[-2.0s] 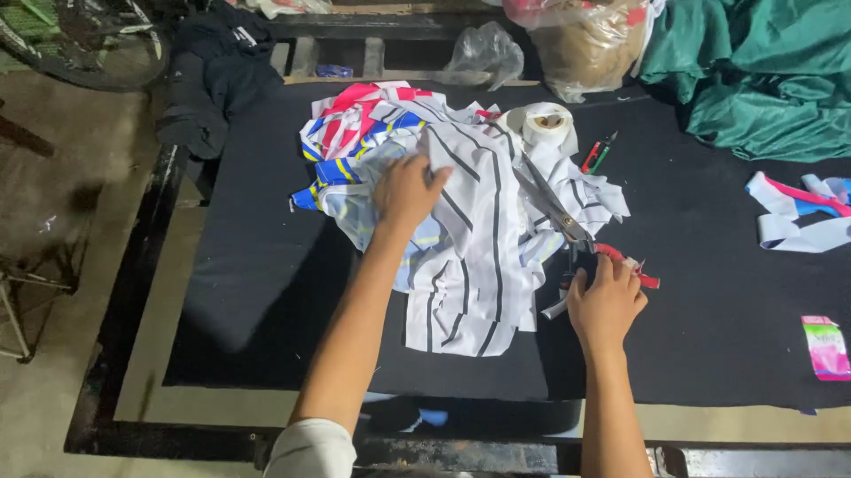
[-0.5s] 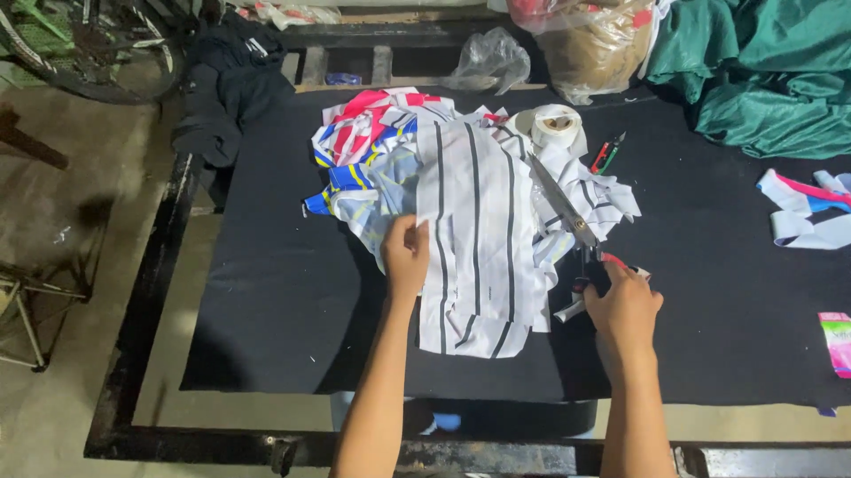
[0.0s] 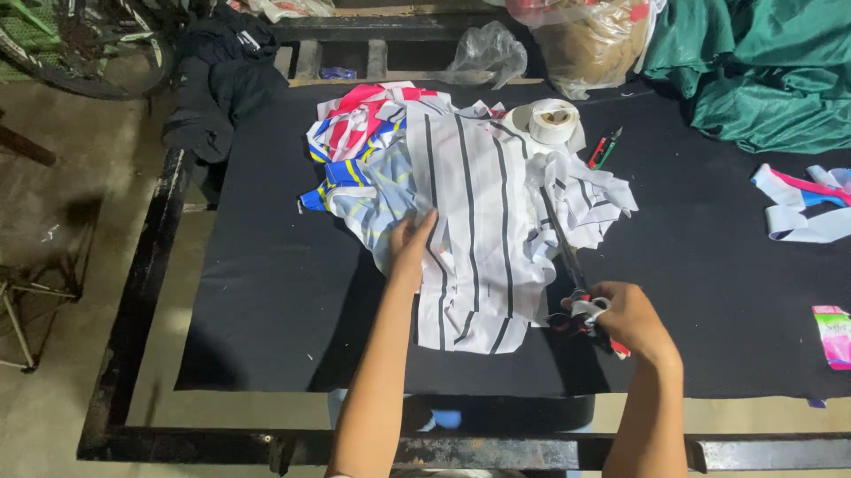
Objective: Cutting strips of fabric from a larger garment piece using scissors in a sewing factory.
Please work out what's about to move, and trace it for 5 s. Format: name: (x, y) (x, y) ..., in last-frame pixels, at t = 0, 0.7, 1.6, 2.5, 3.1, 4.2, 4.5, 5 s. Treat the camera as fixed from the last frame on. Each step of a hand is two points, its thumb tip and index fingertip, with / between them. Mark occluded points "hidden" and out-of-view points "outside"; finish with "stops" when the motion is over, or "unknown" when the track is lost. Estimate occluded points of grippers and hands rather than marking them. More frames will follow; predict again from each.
large tailor's scissors with cloth-wrapped handles: (569, 260) (558, 272) (474, 304) (470, 277) stops
left hand: (434, 211)/(415, 216) (430, 205)/(433, 214) (420, 208)/(428, 230) (441, 210)/(432, 228) (434, 211)/(423, 198) stops
right hand: (570, 318)/(575, 299) (609, 310)/(562, 332) (501, 368)/(495, 377) (470, 314)/(462, 316) (473, 323)/(470, 327) (475, 326)/(477, 331) (473, 322)/(475, 330) (480, 324)/(478, 329)

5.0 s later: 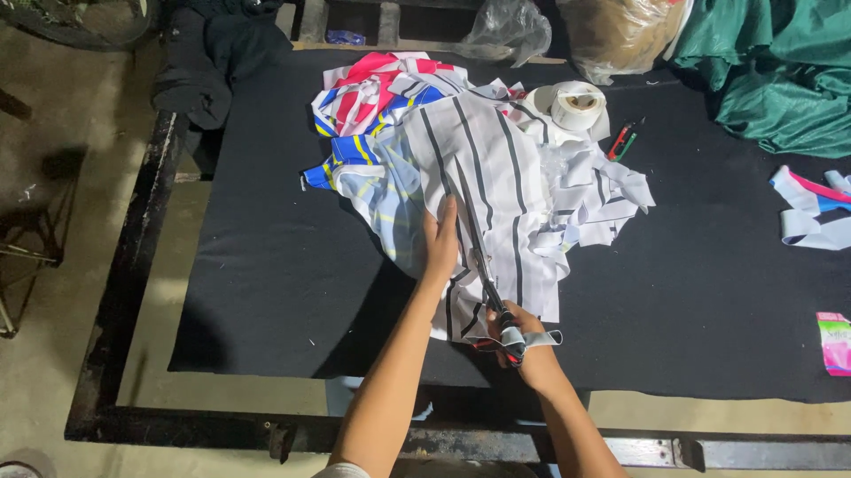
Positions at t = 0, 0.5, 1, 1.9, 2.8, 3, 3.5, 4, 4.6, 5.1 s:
large tailor's scissors with cloth-wrapped handles: (483, 272) (483, 273) (485, 274) (485, 275) (542, 327) (608, 267) (601, 220) stops
white fabric with black stripes: (488, 218) (489, 217) (489, 217) (489, 218) (489, 224) (483, 221) (483, 223) (486, 225) (514, 270) (505, 223)
left hand: (450, 202)/(438, 186) (450, 203)/(435, 190) (451, 204)/(436, 189) (448, 203)/(437, 186) (447, 200)/(431, 207) (442, 196)/(436, 206) (449, 196)/(435, 198) (475, 211)/(462, 203) (498, 216)/(478, 225) (492, 151)/(452, 147)
right hand: (491, 320)/(488, 325) (491, 320)/(488, 326) (489, 319)/(487, 324) (488, 320)/(493, 330) (581, 385)/(550, 355) (620, 332)/(603, 326) (593, 286)/(625, 258) (527, 202)/(548, 194) (567, 213)/(553, 207) (570, 151)/(548, 155)

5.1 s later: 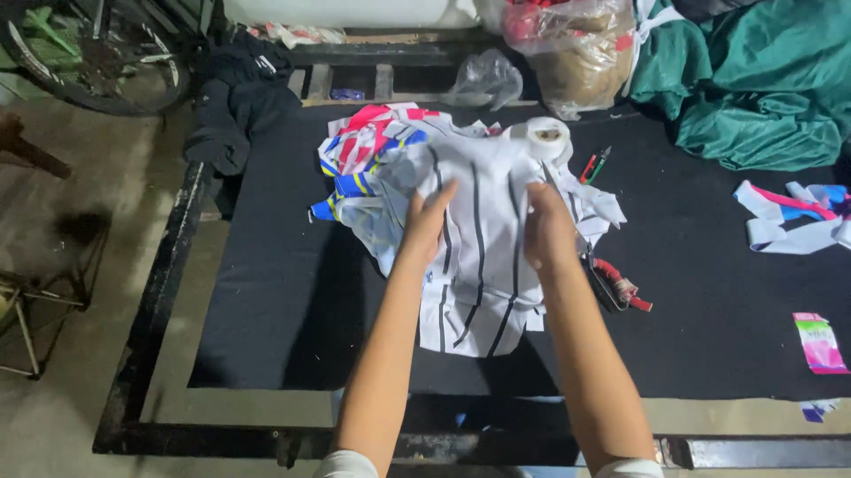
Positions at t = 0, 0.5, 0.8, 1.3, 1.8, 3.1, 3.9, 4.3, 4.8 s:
white fabric with black stripes: (481, 239) (481, 259) (470, 265) (474, 270) (474, 242) (479, 251) stops
left hand: (462, 177)/(433, 178) (451, 254)/(431, 247) (435, 229)/(428, 201) (440, 220)/(441, 218) (445, 202)/(422, 186) (445, 237)/(428, 221) (447, 234)/(432, 227) (450, 231)/(437, 235) (449, 234)/(434, 243)
right hand: (531, 175)/(514, 180) (535, 258)/(545, 236) (485, 247)/(490, 229) (494, 227)/(494, 221) (504, 194)/(524, 172) (527, 248)/(528, 230) (523, 250)/(524, 231) (517, 253)/(517, 234) (513, 253)/(515, 236)

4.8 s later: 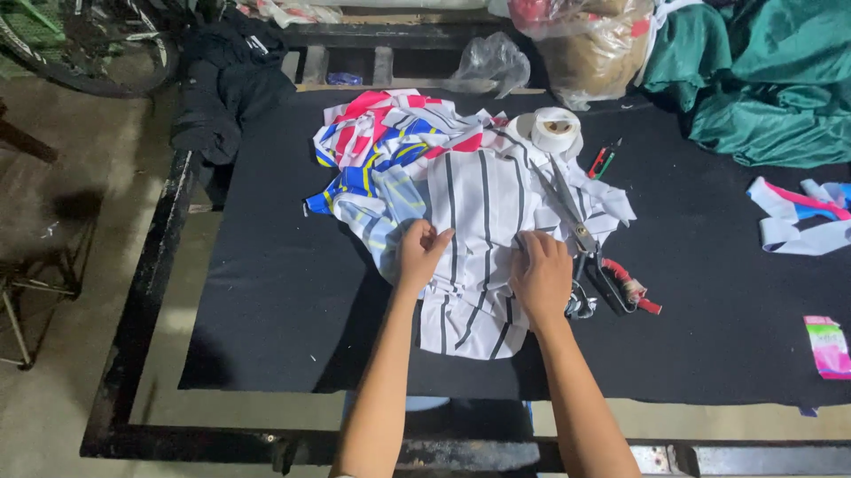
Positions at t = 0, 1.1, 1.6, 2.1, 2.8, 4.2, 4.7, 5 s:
large tailor's scissors with cloth-wrapped handles: (582, 234) (582, 236) (573, 244) (569, 243) (505, 357) (466, 290) stops
left hand: (452, 232)/(436, 241) (453, 219)/(446, 244) (442, 214)/(451, 228) (452, 214)/(446, 231) (439, 204)/(452, 205) (442, 228)/(442, 217) (449, 231)/(449, 216) (447, 229)/(451, 215)
right hand: (519, 253)/(522, 235) (577, 298)/(605, 261) (568, 289)/(590, 257) (569, 318)/(571, 306) (557, 459)/(544, 456) (478, 331)/(470, 340) (488, 341)/(472, 348) (485, 344)/(474, 355)

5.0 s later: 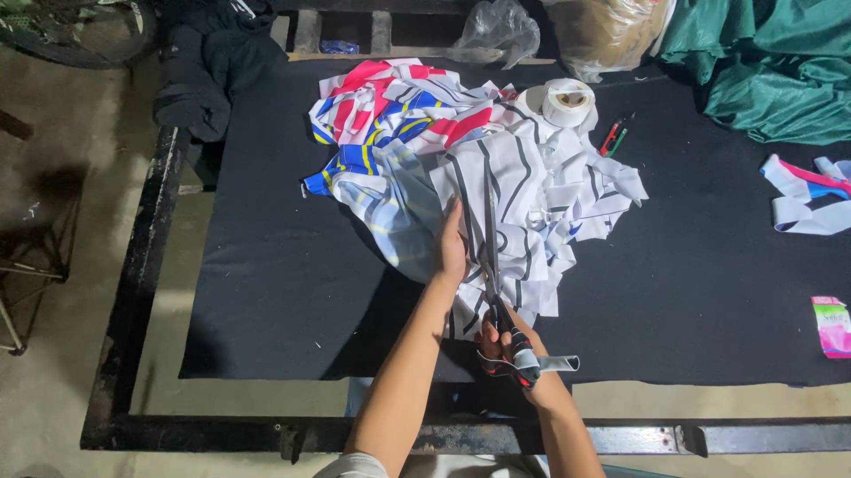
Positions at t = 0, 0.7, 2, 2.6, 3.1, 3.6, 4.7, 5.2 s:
large tailor's scissors with cloth-wrapped handles: (491, 280) (487, 279) (485, 278) (482, 277) (527, 316) (605, 215) (597, 205) (597, 205)
white fabric with black stripes: (497, 232) (496, 234) (496, 234) (493, 236) (487, 236) (481, 236) (496, 284) (490, 295)
left hand: (455, 209)/(458, 194) (453, 215)/(452, 197) (456, 221)/(454, 200) (451, 216)/(451, 198) (439, 196)/(451, 195) (449, 185)/(427, 192) (493, 254)/(497, 252) (464, 259)/(464, 262)
right hand: (506, 332)/(491, 342) (492, 327)/(495, 339) (492, 329)/(485, 332) (492, 328)/(477, 321) (571, 393)/(529, 359) (588, 273)/(623, 232) (548, 247)/(534, 234) (537, 299)/(532, 301)

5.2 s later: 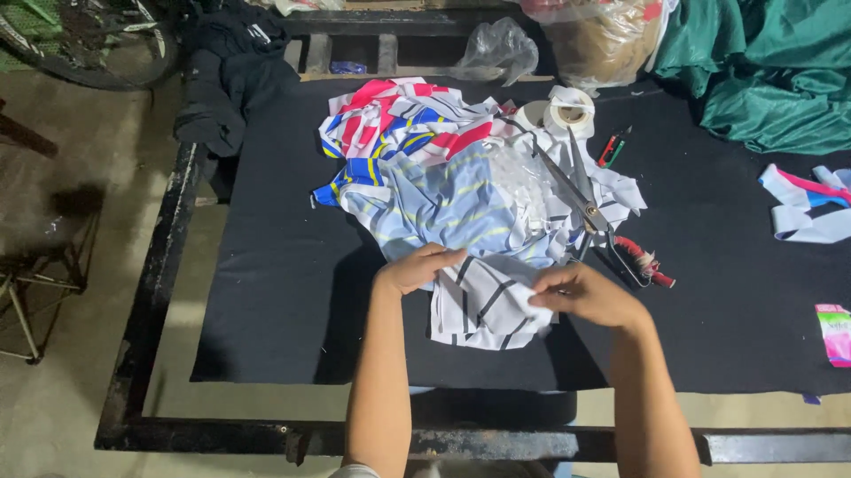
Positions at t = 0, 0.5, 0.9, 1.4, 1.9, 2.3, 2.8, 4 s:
large tailor's scissors with cloth-wrapped handles: (593, 215) (593, 215) (593, 215) (593, 215) (593, 212) (594, 214) (517, 288) (491, 296)
white fabric with black stripes: (488, 300) (489, 252) (481, 247) stops
left hand: (463, 266)/(463, 269) (422, 205)/(426, 214) (439, 206)/(439, 200) (433, 211)/(421, 209) (440, 207)/(435, 213) (424, 205)/(440, 217) (432, 202)/(429, 200) (427, 204)/(442, 191)
right hand: (532, 303)/(528, 306) (564, 202)/(571, 198) (584, 263)/(615, 236) (586, 275)/(628, 240) (581, 277)/(620, 227) (594, 266)/(613, 220) (566, 339)/(528, 318) (517, 359)/(495, 316)

